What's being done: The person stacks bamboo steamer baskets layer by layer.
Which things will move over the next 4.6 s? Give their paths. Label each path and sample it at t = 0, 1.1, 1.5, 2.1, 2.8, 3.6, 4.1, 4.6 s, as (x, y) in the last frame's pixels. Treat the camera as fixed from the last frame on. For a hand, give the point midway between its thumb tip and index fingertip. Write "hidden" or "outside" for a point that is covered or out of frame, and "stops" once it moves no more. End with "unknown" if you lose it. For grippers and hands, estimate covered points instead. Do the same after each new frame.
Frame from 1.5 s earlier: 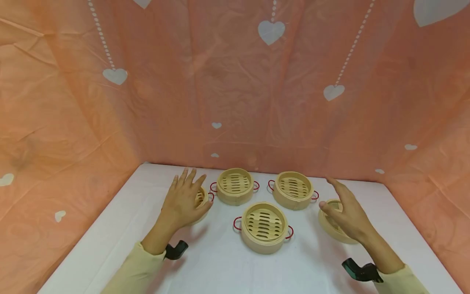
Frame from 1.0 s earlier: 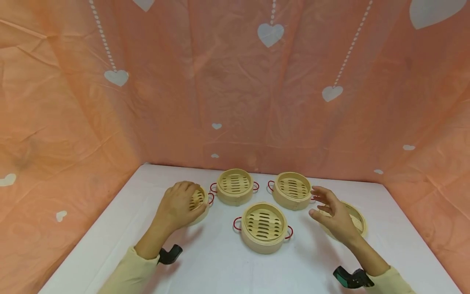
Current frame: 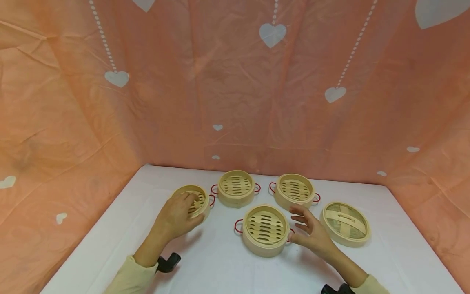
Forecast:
right hand: (287, 220) (278, 228) stops

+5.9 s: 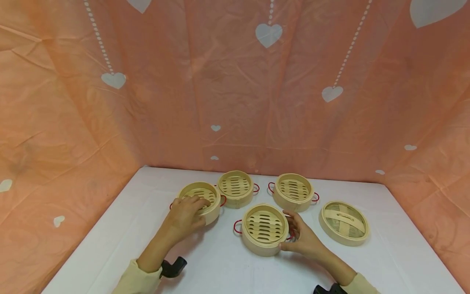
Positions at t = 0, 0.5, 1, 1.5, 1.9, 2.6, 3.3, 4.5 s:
bamboo steamer basket with red handles: (199, 203) (205, 203) (210, 204) (217, 205) (224, 205) (236, 203) (250, 205) (263, 213)
left hand: (202, 212) (208, 214) (214, 216) (220, 217) (227, 216) (241, 216) (256, 219) (268, 226)

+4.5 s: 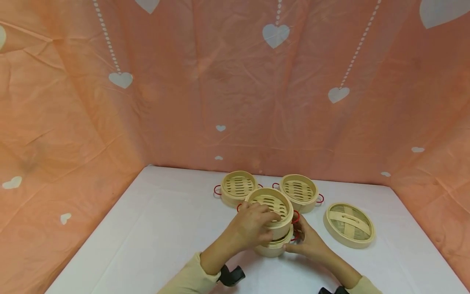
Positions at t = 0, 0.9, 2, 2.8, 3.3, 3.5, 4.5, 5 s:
left hand: (272, 226) (277, 231) (276, 235) (277, 237) (273, 228) (267, 223) (241, 192) (239, 192)
right hand: (283, 229) (283, 230) (283, 231) (282, 231) (285, 222) (285, 219) (281, 217) (281, 217)

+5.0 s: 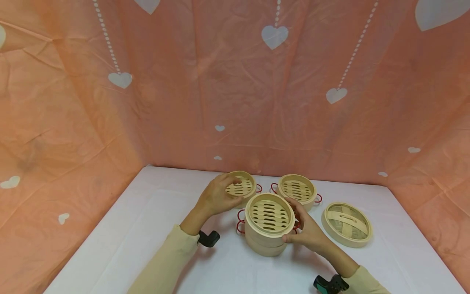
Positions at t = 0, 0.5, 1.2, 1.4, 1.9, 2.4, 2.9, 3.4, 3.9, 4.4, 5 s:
bamboo steamer basket with red handles: (239, 188) (239, 188) (238, 188) (238, 188) (238, 188) (238, 188) (237, 189) (236, 189) (230, 188) (226, 182) (223, 175)
left hand: (238, 191) (238, 192) (240, 197) (240, 198) (241, 199) (241, 199) (242, 199) (240, 199) (234, 197) (229, 191) (226, 186)

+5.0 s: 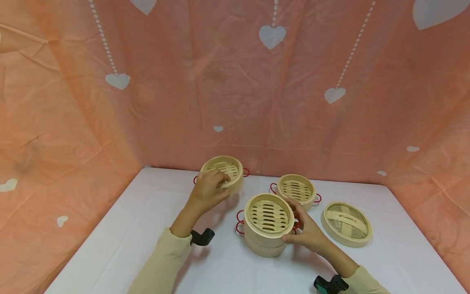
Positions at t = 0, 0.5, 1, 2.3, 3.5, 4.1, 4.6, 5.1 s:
bamboo steamer basket with red handles: (222, 176) (223, 174) (226, 175) (248, 188) (261, 198) (267, 201) (270, 205) (271, 207)
left hand: (225, 187) (226, 185) (229, 187) (248, 202) (261, 213) (266, 216) (269, 220) (271, 220)

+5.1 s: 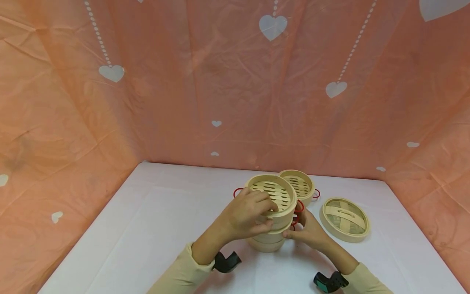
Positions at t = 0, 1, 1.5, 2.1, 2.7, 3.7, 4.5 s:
left hand: (270, 216) (272, 220) (272, 222) (262, 206) (250, 196) (251, 201) (252, 203)
right hand: (281, 215) (281, 215) (281, 215) (288, 217) (303, 220) (294, 199) (291, 198)

